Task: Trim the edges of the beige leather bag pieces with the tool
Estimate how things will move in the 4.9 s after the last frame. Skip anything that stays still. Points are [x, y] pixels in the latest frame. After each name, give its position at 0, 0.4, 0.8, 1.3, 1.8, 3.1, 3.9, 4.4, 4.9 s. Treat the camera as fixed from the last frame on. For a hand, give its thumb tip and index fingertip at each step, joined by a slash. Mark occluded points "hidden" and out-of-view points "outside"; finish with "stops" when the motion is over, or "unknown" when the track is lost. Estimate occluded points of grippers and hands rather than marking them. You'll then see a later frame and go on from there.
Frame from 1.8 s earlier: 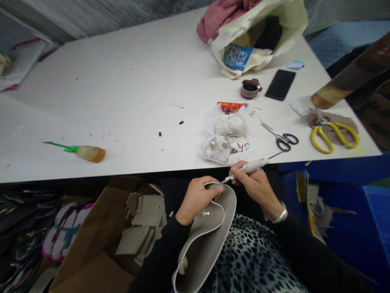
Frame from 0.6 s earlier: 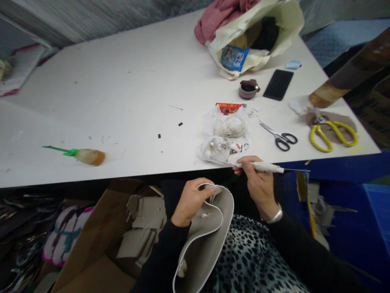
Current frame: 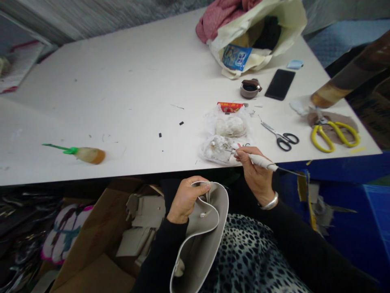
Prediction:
white tape-wrapped pointed tool: [261, 161] [252, 162] [256, 161] [246, 163] [241, 166] [274, 211] [256, 215] [229, 210] [232, 218]
beige leather bag piece: [201, 236] [200, 236] [201, 238] [203, 241] [204, 241] [208, 250] [211, 253] [210, 270] [211, 272]
left hand: [212, 185]/[209, 185] [213, 185]/[210, 186] [214, 187]/[209, 187] [217, 190]/[214, 190] [217, 189]/[212, 189] [219, 195]/[213, 194] [216, 200]/[212, 201] [224, 206]/[218, 210] [208, 200]/[213, 205]
right hand: [239, 153]/[236, 154] [233, 156]/[230, 158] [235, 156]/[232, 159] [226, 169]/[226, 177] [223, 172]/[222, 178] [250, 193]/[244, 191] [230, 211]/[235, 201] [214, 217]/[224, 209] [216, 218]/[221, 215]

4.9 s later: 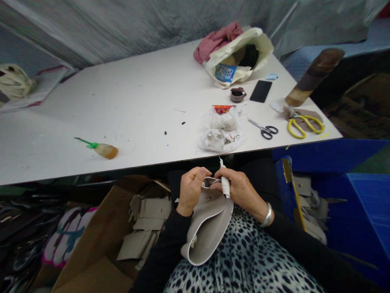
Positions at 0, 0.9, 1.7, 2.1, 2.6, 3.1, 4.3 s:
white tape-wrapped pointed tool: [225, 184] [229, 185] [234, 184] [234, 184] [234, 184] [235, 185] hidden
left hand: [205, 167]/[210, 176] [219, 184]/[216, 187] [219, 183]/[218, 185] [219, 187]/[219, 186] [219, 186]/[218, 187] [217, 186]/[217, 187] [198, 181]/[200, 184]
right hand: [212, 184]/[216, 184] [213, 184]/[218, 187] [221, 182]/[219, 184] [221, 185]/[221, 185] [220, 185]/[220, 185] [218, 186]/[219, 184] unknown

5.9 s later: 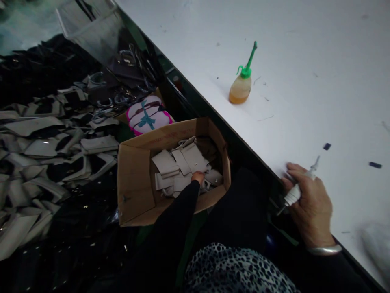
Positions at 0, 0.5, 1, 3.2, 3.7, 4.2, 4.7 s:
white tape-wrapped pointed tool: [299, 189] hidden hidden hidden outside outside outside
beige leather bag piece: hidden [196, 162] [194, 157] hidden outside outside outside

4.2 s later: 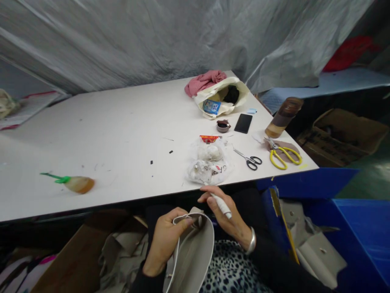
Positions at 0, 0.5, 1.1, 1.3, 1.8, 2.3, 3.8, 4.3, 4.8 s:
white tape-wrapped pointed tool: [222, 205] [230, 183] [220, 182] [215, 184] [224, 179] [219, 186] [215, 184] [224, 185] [220, 184]
beige leather bag piece: [192, 254] [199, 246] [197, 239] [195, 239] [192, 253] [193, 258] [188, 252] [189, 254] [189, 256]
left hand: [192, 219]/[191, 223] [200, 208]/[203, 215] [200, 203]/[204, 207] [200, 203]/[204, 207] [202, 205]/[205, 208] [205, 207]/[207, 211] [195, 203]/[194, 206] [196, 205]/[197, 207] [198, 207]/[200, 208]
right hand: [208, 199]/[201, 192] [215, 178]/[215, 177] [208, 178]/[207, 178] [206, 181]/[205, 179] [211, 182]/[211, 189] [207, 192]/[207, 199] [206, 181]/[204, 179] [208, 181]/[206, 181] [206, 191]/[206, 196]

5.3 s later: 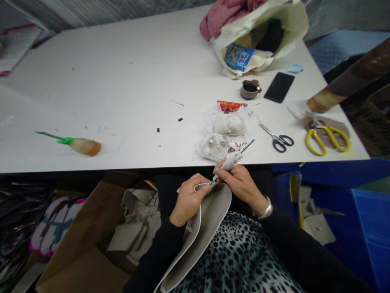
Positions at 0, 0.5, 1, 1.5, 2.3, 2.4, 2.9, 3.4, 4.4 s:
white tape-wrapped pointed tool: [230, 162] [243, 167] [231, 188] [225, 195] [245, 204] [238, 207] [216, 194] [212, 194] [219, 201]
beige leather bag piece: [200, 233] [199, 234] [196, 240] [195, 249] [170, 210] [170, 208] [169, 208] [166, 207] [169, 212]
left hand: [211, 186]/[212, 189] [210, 186]/[211, 189] [210, 186]/[210, 189] [208, 188]/[208, 192] [123, 227]/[124, 229] [128, 227]/[129, 230] [129, 225]/[129, 228] [126, 227]/[127, 229] [131, 223]/[131, 230]
right hand: [216, 170]/[215, 176] [225, 167]/[221, 169] [212, 189]/[215, 179] [209, 196]/[213, 187] [222, 195]/[227, 190] [218, 202]/[221, 196] [201, 201]/[213, 190] [204, 193]/[208, 191] [201, 199]/[213, 202]

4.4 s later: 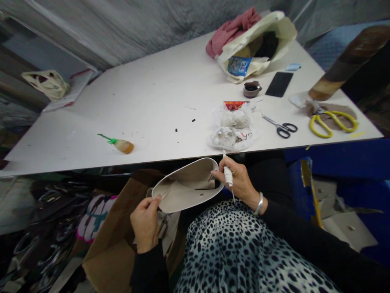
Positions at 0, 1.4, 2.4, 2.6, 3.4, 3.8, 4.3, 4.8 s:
white tape-wrapped pointed tool: [228, 174] [215, 178] [252, 141] [249, 142] [257, 137] [247, 145] [244, 146] [251, 147]
beige leather bag piece: [188, 186] [187, 219] [211, 190] stops
left hand: [159, 196]/[159, 203] [187, 188]/[194, 165] [220, 155]/[218, 158] [222, 158]/[221, 162] [222, 162]/[221, 164] [225, 164]/[224, 165] [227, 167]/[224, 169] [222, 162]/[218, 164]
right hand: [213, 173]/[223, 175] [199, 176]/[205, 176] [237, 138]/[237, 138] [236, 138]/[234, 139] [238, 139]/[236, 142] [233, 148]/[231, 154] [230, 150]/[230, 158] [235, 147]/[232, 151]

